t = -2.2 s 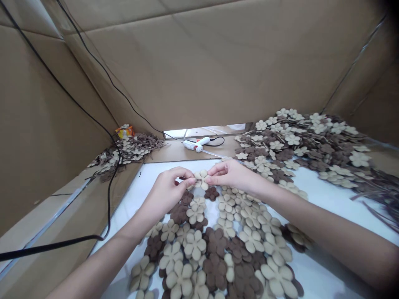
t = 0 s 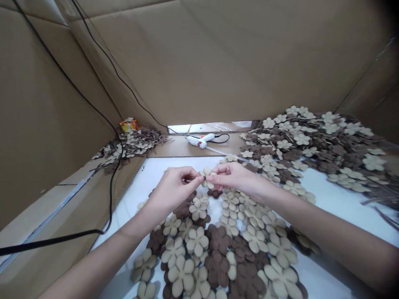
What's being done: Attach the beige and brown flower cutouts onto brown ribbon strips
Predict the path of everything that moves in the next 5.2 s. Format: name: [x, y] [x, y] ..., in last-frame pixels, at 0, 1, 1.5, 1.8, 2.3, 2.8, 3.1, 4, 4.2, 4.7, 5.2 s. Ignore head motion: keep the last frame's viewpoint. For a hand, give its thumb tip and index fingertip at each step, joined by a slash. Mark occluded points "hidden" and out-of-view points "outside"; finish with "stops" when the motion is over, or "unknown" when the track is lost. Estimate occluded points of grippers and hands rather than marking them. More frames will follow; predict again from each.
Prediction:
beige flower cutout: [208, 177] [209, 179] [208, 178] [208, 178] [209, 178] [210, 176] [209, 176] [214, 174] [216, 173] [219, 171] [210, 179]
left hand: [203, 178]/[200, 185] [205, 177]/[200, 186] [205, 176]/[200, 184] [206, 176]/[200, 184] [204, 176]/[201, 184] [205, 174]/[201, 183] [205, 175]/[201, 183] [200, 167]/[196, 174] [199, 167]/[195, 171] [191, 161]/[190, 163] [214, 182]/[208, 184]
right hand: [206, 180]/[209, 184] [212, 183]/[214, 186] [209, 183]/[212, 185] [209, 184]/[214, 185] [209, 181]/[217, 185] [212, 168]/[213, 179] [208, 179]/[216, 185] [212, 176]/[219, 182] [214, 174]/[222, 180] [216, 173]/[224, 179] [208, 182]/[213, 187]

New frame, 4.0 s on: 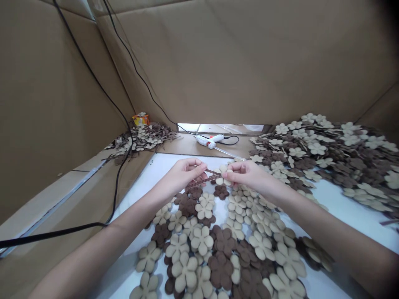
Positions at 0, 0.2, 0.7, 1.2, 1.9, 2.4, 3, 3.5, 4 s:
beige flower cutout: hidden hidden hidden hidden [213, 171] [188, 178] [188, 200] [193, 210] [195, 209]
left hand: [212, 166]/[206, 172] [210, 166]/[205, 170] [202, 160]/[200, 161] [224, 182]/[217, 184] [213, 173]/[213, 169] [188, 180]/[187, 180] [186, 197]/[184, 200] [190, 208]/[188, 209] [194, 207]/[193, 209]
right hand: [222, 176]/[228, 183] [224, 174]/[232, 182] [226, 174]/[234, 181] [218, 182]/[223, 187] [289, 139]/[280, 148] [284, 183]/[277, 181] [367, 215]/[359, 211] unknown

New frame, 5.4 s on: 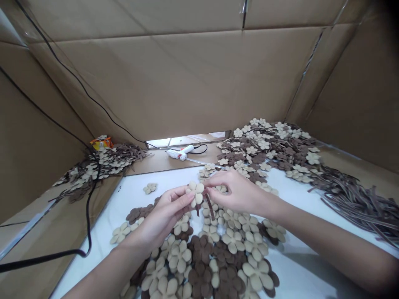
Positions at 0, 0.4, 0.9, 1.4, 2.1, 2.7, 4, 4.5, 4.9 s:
beige flower cutout: [195, 194] [195, 197] [196, 200] [207, 205] [210, 213] [199, 230] [210, 215] [210, 214] [196, 215]
brown ribbon strip: [208, 202] [204, 200] [209, 193] [200, 200] [204, 192] [214, 178] [204, 191] [214, 182] [210, 186]
left hand: [195, 193]/[196, 203] [196, 199]/[197, 208] [196, 198]/[198, 203] [207, 205]/[207, 210] [211, 213]/[207, 216] [199, 231]/[198, 229] [210, 214]/[209, 213] [212, 216]/[209, 216] [197, 216]/[194, 216]
right hand: [207, 191]/[204, 201] [202, 188]/[202, 196] [206, 180]/[201, 182] [200, 185]/[196, 190] [205, 181]/[207, 184] [219, 163]/[218, 167] [207, 179]/[210, 184] [219, 165]/[221, 170] [216, 171]/[220, 178]

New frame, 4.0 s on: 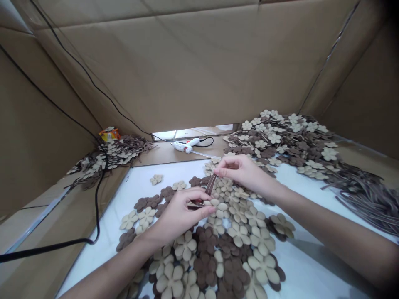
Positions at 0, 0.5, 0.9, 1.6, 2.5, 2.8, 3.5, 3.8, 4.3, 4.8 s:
beige flower cutout: [216, 208] [216, 207] [202, 207] [167, 157] [211, 197] [213, 198] [215, 203] [213, 200] [211, 198] [199, 208]
brown ribbon strip: [211, 184] [221, 175] [216, 179] [214, 184] [201, 192] [202, 193] [204, 194] [201, 195] [197, 194] [181, 207]
left hand: [216, 207]/[215, 205] [218, 209]/[215, 209] [203, 209]/[200, 208] [168, 160]/[172, 161] [209, 196]/[208, 196] [209, 199]/[210, 196] [212, 206]/[214, 201] [212, 201]/[212, 198] [209, 199]/[208, 198] [196, 209]/[197, 207]
right hand: [214, 171]/[217, 177] [227, 158]/[228, 163] [224, 163]/[227, 171] [219, 168]/[224, 176] [207, 183]/[208, 184] [208, 187]/[210, 187] [209, 184]/[211, 186] [208, 186]/[209, 189] [208, 173]/[207, 182] [200, 145]/[192, 143]

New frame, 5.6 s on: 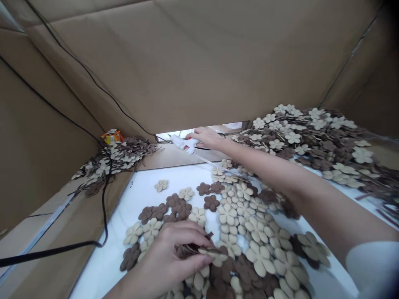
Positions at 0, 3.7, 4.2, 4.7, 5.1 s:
beige flower cutout: [214, 254] [190, 213] stops
brown ribbon strip: [190, 249] [178, 208] stops
white hot glue gun: [186, 144] [216, 172] [212, 169] [209, 165] [206, 163]
left hand: [210, 255]/[215, 252] [190, 216]/[188, 214] stops
right hand: [196, 144]/[188, 137] [222, 180]/[222, 178] unknown

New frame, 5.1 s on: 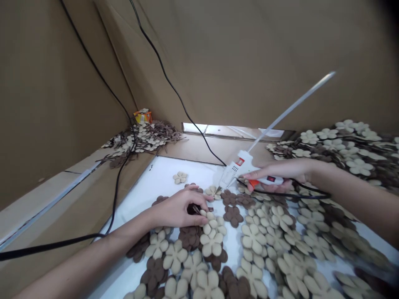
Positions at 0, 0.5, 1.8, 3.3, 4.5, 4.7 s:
beige flower cutout: [208, 219] [207, 217] [207, 217] [219, 233] [219, 227] [219, 226]
brown ribbon strip: [195, 209] [195, 209] [195, 208] [196, 228] stops
white hot glue gun: [240, 169] [239, 152] [217, 148] stops
beige flower cutout: [213, 193] [213, 193] [212, 194] [221, 202] [217, 205] [218, 203]
left hand: [208, 226]/[207, 218] [207, 227]/[205, 219] [208, 225]/[206, 220] [214, 231]/[220, 230] [214, 228]/[217, 227] [212, 227]/[215, 227]
right hand: [247, 175]/[250, 192] [245, 161]/[253, 169] [216, 187]/[218, 189] [230, 203]/[228, 194] [222, 213]/[216, 197] [223, 213]/[215, 192]

